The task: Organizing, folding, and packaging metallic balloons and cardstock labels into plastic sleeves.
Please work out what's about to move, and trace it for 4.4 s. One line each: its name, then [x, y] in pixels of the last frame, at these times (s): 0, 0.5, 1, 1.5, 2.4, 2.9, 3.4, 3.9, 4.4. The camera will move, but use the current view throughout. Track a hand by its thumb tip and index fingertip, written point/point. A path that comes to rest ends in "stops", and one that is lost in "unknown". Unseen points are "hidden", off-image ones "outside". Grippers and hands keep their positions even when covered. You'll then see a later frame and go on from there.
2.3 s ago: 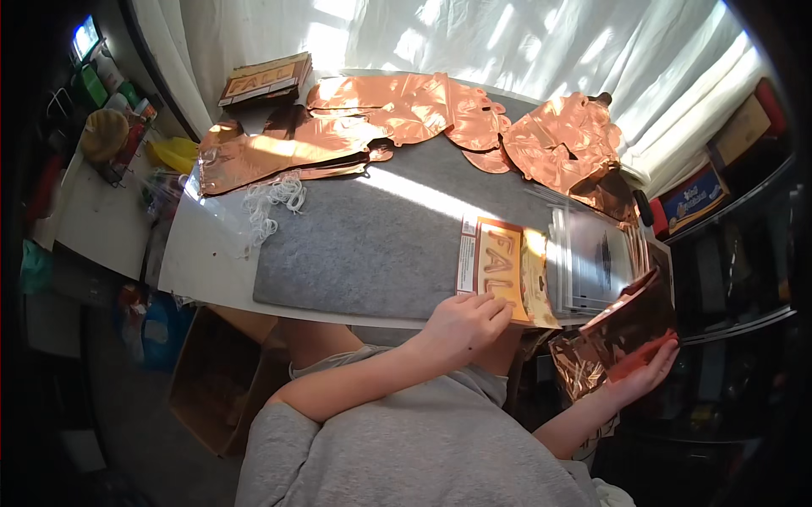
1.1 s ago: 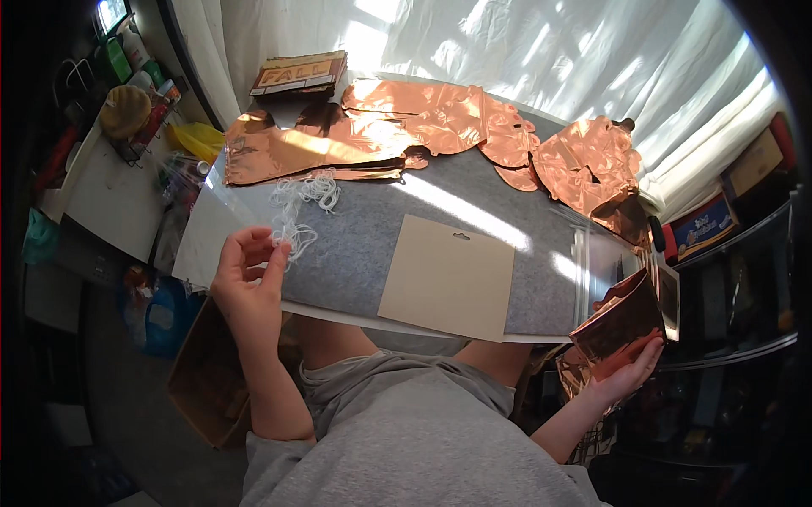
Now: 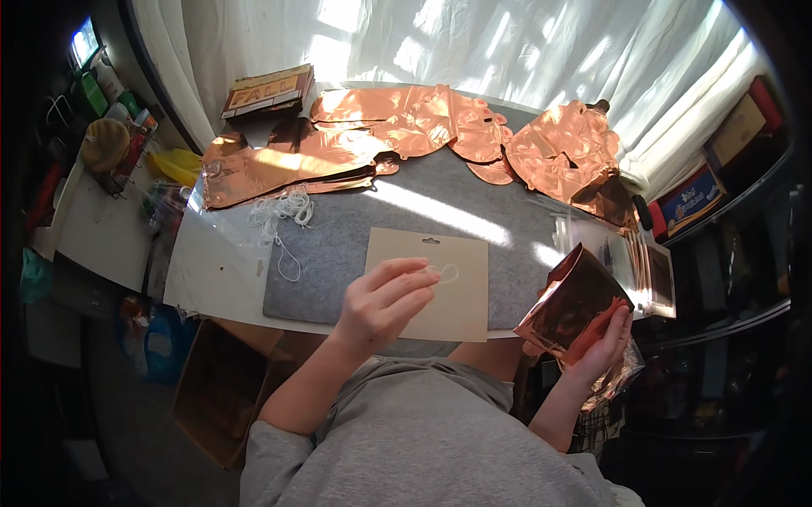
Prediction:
folded copper foil balloons: [574, 305] [568, 304] [453, 292] [443, 292] [438, 303] stops
small white string bundle: [438, 274] [444, 294] hidden hidden hidden hidden hidden hidden hidden
left hand: [421, 292]/[429, 286] [434, 304]/[435, 283] [405, 279]/[407, 241] [425, 294]/[411, 246] [419, 296]/[406, 249] [440, 343]/[434, 265] [412, 341]/[430, 288] [405, 351]/[424, 302] [404, 353]/[424, 303]
right hand: [624, 311]/[617, 298] [618, 309]/[609, 297] [495, 256]/[483, 252] [482, 257]/[479, 254] [439, 298]/[449, 253] [435, 300]/[446, 256] [432, 305]/[442, 263] [578, 277]/[594, 278] [594, 286]/[599, 287]

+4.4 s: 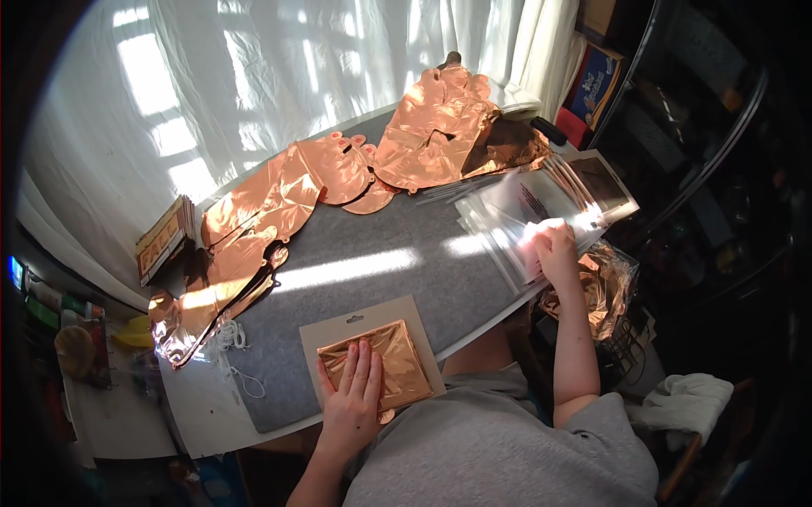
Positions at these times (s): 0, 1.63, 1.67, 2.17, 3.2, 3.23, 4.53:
cardstock label printed FALL: [372, 357] [389, 392] [388, 392] [387, 389] [382, 380] [383, 381] [391, 377]
folded copper foil balloons: [377, 368] [388, 403] [387, 403] [385, 399] [383, 390] [384, 391] [394, 385]
clear plastic sleeve: [523, 218] [367, 281] [367, 282] [375, 284] [386, 299] [387, 299] [400, 309]
left hand: [386, 402]/[374, 355] [383, 428]/[393, 382] [382, 430]/[392, 382] [378, 428]/[392, 380] [387, 416]/[390, 373] [388, 416]/[391, 373] [386, 417]/[400, 371]
right hand: [534, 236]/[540, 232] [387, 327]/[377, 319] [387, 326]/[378, 319] [397, 330]/[391, 325] [417, 356]/[402, 345] [420, 358]/[402, 347] [404, 345]/[389, 335]

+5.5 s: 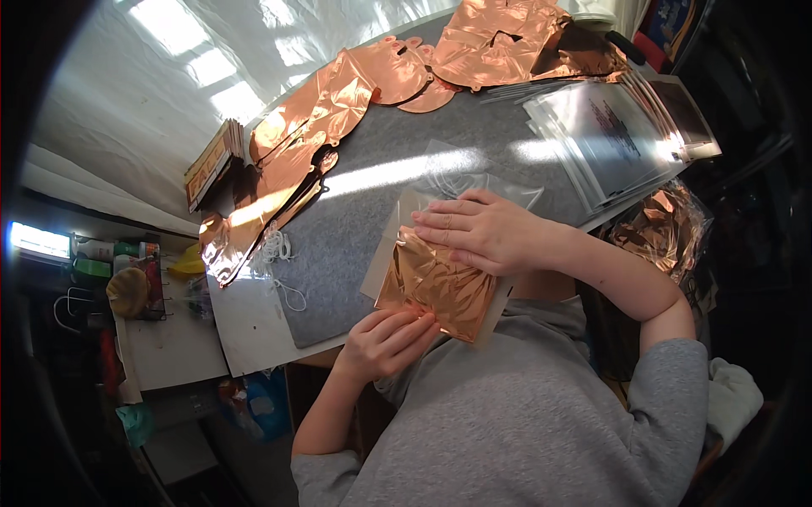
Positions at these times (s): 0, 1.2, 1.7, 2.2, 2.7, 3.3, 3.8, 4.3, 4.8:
cardstock label printed FALL: [440, 264] [459, 238] [459, 242] [404, 244] [406, 242] [396, 238] [408, 234] stops
folded copper foil balloons: [440, 283] [459, 243] [468, 256] [413, 252] [413, 255] [406, 248] [414, 241] [413, 236] [410, 236]
clear plastic sleeve: [457, 228] [465, 228] [459, 242] [404, 247] [406, 246] [399, 242] [410, 233] stops
left hand: [422, 335]/[436, 327] [401, 261]/[384, 226] [417, 243]/[403, 207] [365, 272]/[356, 248] [333, 270]/[335, 261] [350, 268]/[342, 247] [377, 265]/[332, 234] [429, 292]/[389, 240] [437, 251]/[443, 210]
right hand: [453, 257]/[417, 227] [476, 236]/[463, 213] [519, 261]/[528, 267] [468, 221]/[464, 198] [466, 206]/[457, 195] [466, 226]/[464, 160] [466, 279]/[461, 207] [466, 262]/[457, 219] [518, 116]/[518, 113]

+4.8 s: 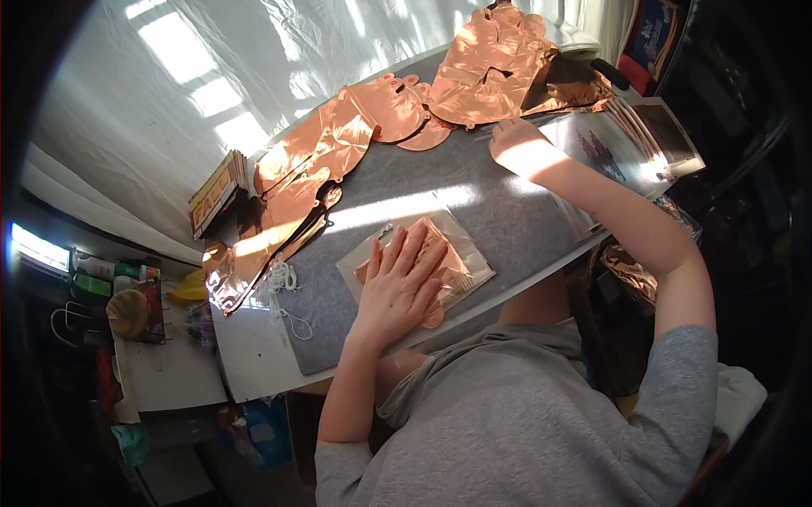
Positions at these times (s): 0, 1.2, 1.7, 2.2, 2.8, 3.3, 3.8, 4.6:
thin clear plastic straw: [497, 127] [485, 275] [459, 239] hidden hidden hidden hidden hidden
left hand: [437, 281]/[442, 242] [448, 289]/[444, 246] [449, 290]/[445, 246] [435, 280]/[432, 233] [411, 286]/[406, 222] [411, 279]/[405, 218] [412, 274]/[409, 221] [434, 288]/[422, 228]
right hand: [510, 151]/[509, 147] [518, 299]/[520, 297] [489, 277]/[485, 263] [459, 313]/[448, 292] [437, 312]/[423, 279] [431, 307]/[422, 303] [431, 303]/[416, 300] [444, 300]/[445, 293]

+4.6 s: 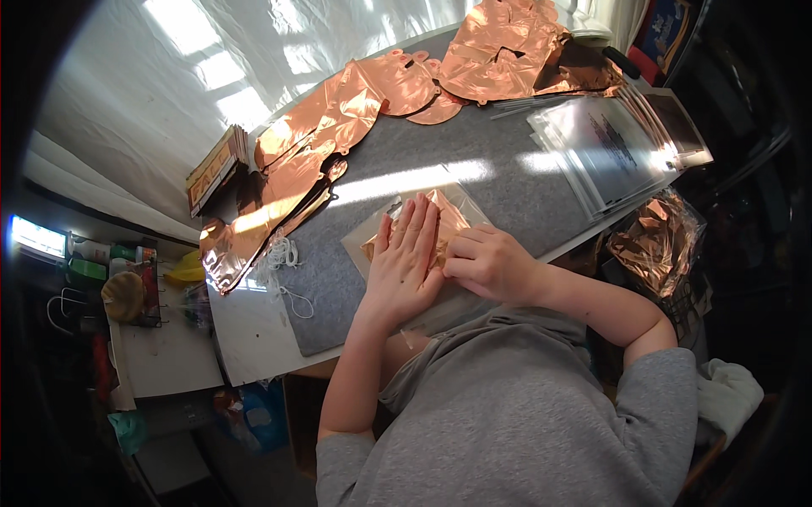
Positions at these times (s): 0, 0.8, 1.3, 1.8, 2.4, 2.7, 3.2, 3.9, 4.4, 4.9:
folded copper foil balloons: [421, 245] [421, 245] [421, 245] [421, 245] [421, 245] [421, 245] [421, 245] [421, 245] [427, 251] [435, 259]
left hand: [442, 267]/[430, 203] [461, 277]/[450, 217] [462, 275]/[447, 214] [448, 262]/[444, 214] [453, 263]/[453, 217] unknown
right hand: [452, 279]/[453, 271] [490, 283]/[489, 275] [504, 268]/[503, 265] [486, 294]/[468, 273] [513, 266]/[509, 256] [522, 262]/[519, 253] [523, 259]/[523, 255] [497, 286]/[490, 275] [515, 291]/[493, 248] [508, 265]/[508, 259]

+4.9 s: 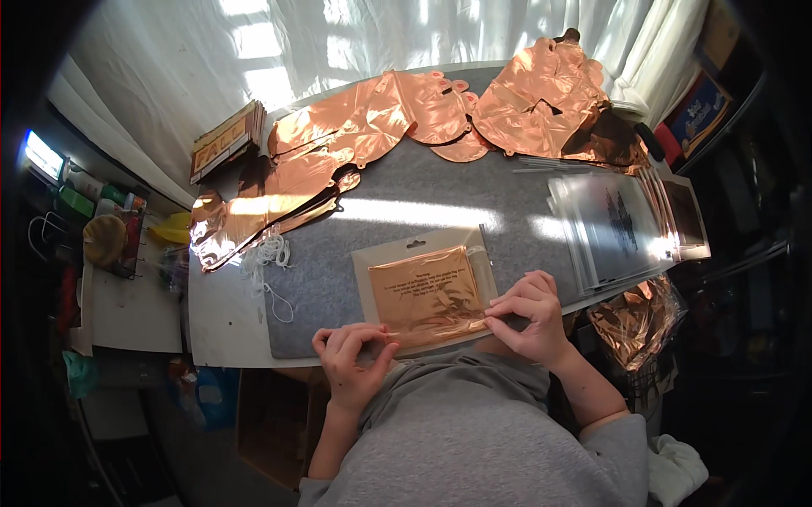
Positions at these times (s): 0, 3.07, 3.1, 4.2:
copper foil letter A balloon: [540, 100] [592, 30] [578, 21] [421, 282]
left hand: [395, 351]/[384, 341] [178, 421]/[201, 415] [191, 410]/[218, 403] [387, 284]/[388, 247]
right hand: [495, 319]/[496, 314] outside outside [384, 149]/[386, 140]

